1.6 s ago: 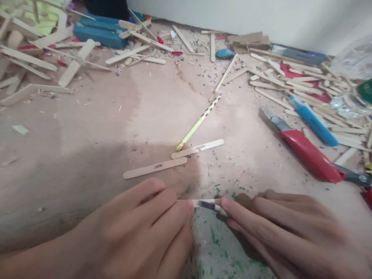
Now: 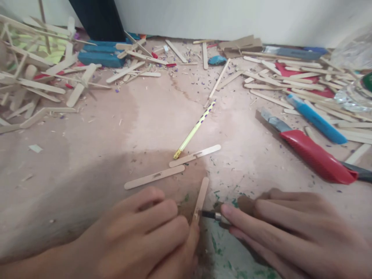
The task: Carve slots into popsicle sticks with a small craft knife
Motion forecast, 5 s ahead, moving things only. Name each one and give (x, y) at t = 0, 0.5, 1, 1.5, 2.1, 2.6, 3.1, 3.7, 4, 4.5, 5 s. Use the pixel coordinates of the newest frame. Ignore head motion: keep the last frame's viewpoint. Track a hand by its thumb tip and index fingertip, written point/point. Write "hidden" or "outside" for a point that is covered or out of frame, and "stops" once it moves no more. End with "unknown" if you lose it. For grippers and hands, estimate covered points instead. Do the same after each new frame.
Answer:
small craft knife with olive handle: (222, 219) (220, 218) (226, 215) (231, 211) (231, 214) (231, 221) (232, 214) (234, 206) (231, 207) (229, 206) (230, 209)
wooden popsicle stick: (199, 209) (197, 216) (196, 215) (198, 211) (198, 214) (197, 215) (198, 201) (198, 204) (197, 204) (197, 204) (200, 207)
left hand: (219, 244)/(221, 212) (193, 222)/(207, 190) (192, 223)/(207, 190) (195, 232)/(206, 190) (200, 237)/(207, 191) (202, 233)/(208, 191) (192, 208)/(189, 213) (190, 216)/(182, 221) (213, 240)/(202, 222) (193, 225)/(185, 232) (193, 228)/(193, 220)
right hand: (243, 224)/(221, 212) (249, 224)/(221, 214) (247, 221)/(221, 211) (244, 214)/(233, 213) (250, 220)/(230, 214) (245, 218)/(228, 216) (248, 217)/(229, 214) (254, 210)/(234, 206) (249, 210)/(229, 205) (245, 209)/(228, 202) (249, 218)/(221, 204)

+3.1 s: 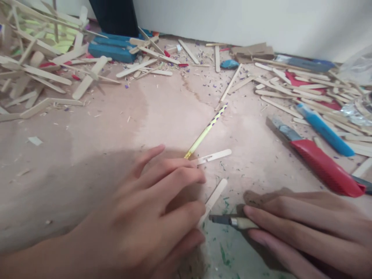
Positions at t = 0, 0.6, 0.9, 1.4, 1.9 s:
small craft knife with olive handle: (244, 223) (246, 214) (242, 216) (240, 215) (242, 218)
wooden popsicle stick: (208, 208) (207, 211) (206, 210) (207, 210) (212, 215)
left hand: (204, 216)/(198, 220) (201, 223)/(190, 227) (225, 250)/(212, 230) (206, 235)/(192, 240) (207, 238)/(202, 227)
right hand: (263, 228)/(240, 223) (268, 220)/(244, 214) (262, 220)/(240, 213) (258, 219)/(238, 210) (264, 229)/(231, 212)

